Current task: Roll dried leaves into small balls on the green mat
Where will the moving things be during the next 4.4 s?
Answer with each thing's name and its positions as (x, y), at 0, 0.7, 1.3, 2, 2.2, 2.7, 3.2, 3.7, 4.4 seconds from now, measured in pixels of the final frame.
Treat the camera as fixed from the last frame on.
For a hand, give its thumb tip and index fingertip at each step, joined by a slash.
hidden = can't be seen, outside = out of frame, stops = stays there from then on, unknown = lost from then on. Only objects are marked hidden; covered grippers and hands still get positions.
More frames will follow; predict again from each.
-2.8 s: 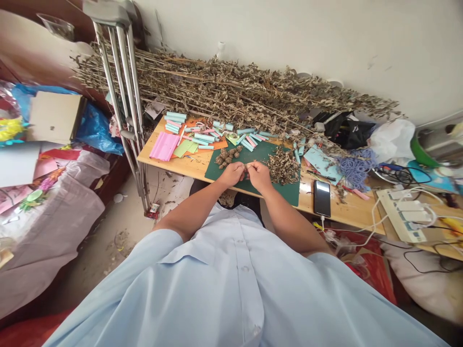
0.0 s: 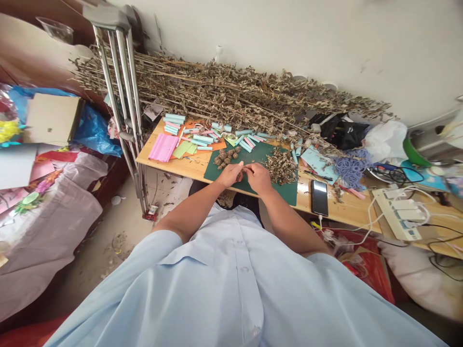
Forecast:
left hand: (245, 162)/(242, 177) (245, 167)/(242, 172) (242, 168)/(241, 173) (242, 167)/(242, 172) (242, 166)/(242, 173) (243, 162)/(244, 169) stops
right hand: (245, 168)/(244, 170) (244, 169)/(242, 167) (245, 170)/(244, 175) (245, 167)/(243, 170) (246, 170)/(241, 170) (256, 164)/(255, 166) (250, 169)/(247, 167) (252, 169)/(248, 167) (257, 169)/(252, 165)

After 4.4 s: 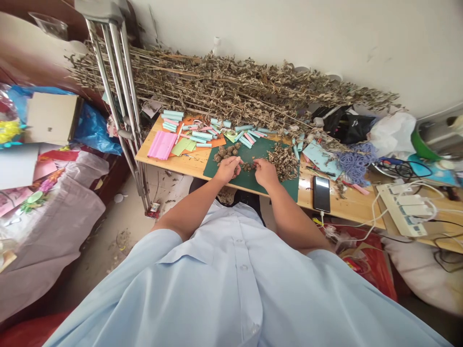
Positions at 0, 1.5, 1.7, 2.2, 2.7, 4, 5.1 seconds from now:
left hand: (241, 157)/(242, 164) (237, 153)/(241, 161) (242, 157)/(241, 166) (242, 163)/(241, 169) (242, 165)/(242, 169) (244, 164)/(242, 172) (241, 167)/(242, 170)
right hand: (257, 165)/(252, 161) (241, 162)/(240, 165) (245, 161)/(243, 163) (245, 166)/(242, 168) (246, 161)/(244, 163) (248, 167)/(246, 169) (246, 166)/(244, 169)

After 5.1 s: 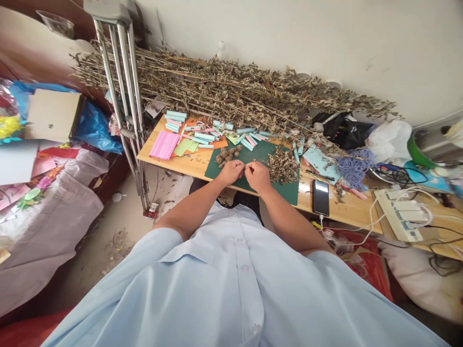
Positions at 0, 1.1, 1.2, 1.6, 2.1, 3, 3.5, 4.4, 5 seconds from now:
left hand: (242, 168)/(243, 172) (244, 167)/(244, 173) (244, 166)/(243, 172) (243, 167)/(244, 172) (244, 165)/(243, 173) (243, 157)/(244, 166) (242, 156)/(245, 166) (241, 156)/(245, 165) (239, 155)/(244, 162)
right hand: (248, 168)/(245, 171) (248, 169)/(246, 173) (248, 169)/(246, 172) (247, 166)/(245, 168) (246, 169)/(242, 168) (256, 168)/(251, 166) (255, 169)/(251, 168) (258, 169)/(255, 167) (240, 175)/(237, 171)

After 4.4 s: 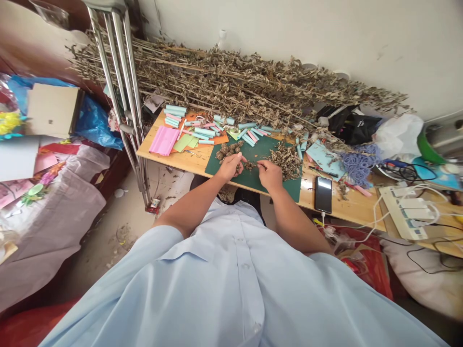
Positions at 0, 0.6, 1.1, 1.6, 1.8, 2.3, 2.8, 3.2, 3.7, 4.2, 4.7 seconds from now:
left hand: (242, 152)/(246, 162) (240, 151)/(246, 158) (243, 152)/(247, 159) (240, 149)/(246, 157) (240, 149)/(246, 157) (242, 150)/(247, 158) (241, 150)/(246, 160) (246, 160)/(244, 167) stops
right hand: (259, 166)/(256, 163) (240, 171)/(238, 168) (241, 167)/(239, 171) (242, 168)/(238, 170) (241, 169)/(238, 171) (239, 168)/(239, 171) (243, 162)/(243, 166) (249, 164)/(245, 166) (248, 158)/(246, 162) (246, 163)/(242, 163) (249, 162)/(245, 164)

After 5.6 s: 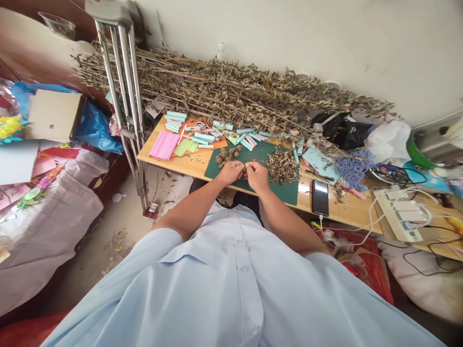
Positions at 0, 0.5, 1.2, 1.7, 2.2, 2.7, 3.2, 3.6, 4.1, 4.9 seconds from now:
left hand: (243, 168)/(244, 172) (246, 161)/(244, 171) (242, 157)/(243, 167) (241, 156)/(243, 166) (236, 153)/(245, 157) (239, 153)/(247, 158) (240, 151)/(247, 159) (240, 152)/(247, 161) (243, 157)/(246, 164) (241, 158)/(244, 162)
right hand: (247, 165)/(244, 166) (247, 167)/(245, 168) (252, 169)/(248, 168) (254, 169)/(251, 166) (236, 176)/(233, 165) (237, 174)/(237, 170) (238, 171)/(238, 165) (240, 171)/(239, 169) (240, 171)/(238, 170) (244, 165)/(244, 166)

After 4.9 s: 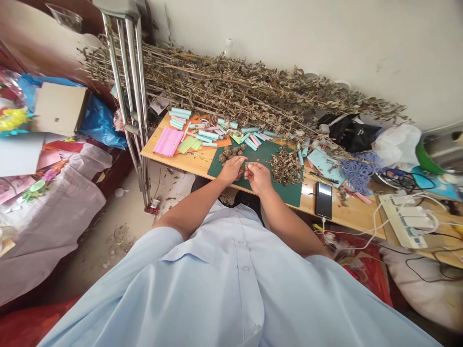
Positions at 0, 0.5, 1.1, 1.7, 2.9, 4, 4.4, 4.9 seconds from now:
left hand: (245, 157)/(247, 161) (248, 161)/(244, 169) (251, 164)/(246, 171) (248, 162)/(243, 170) stops

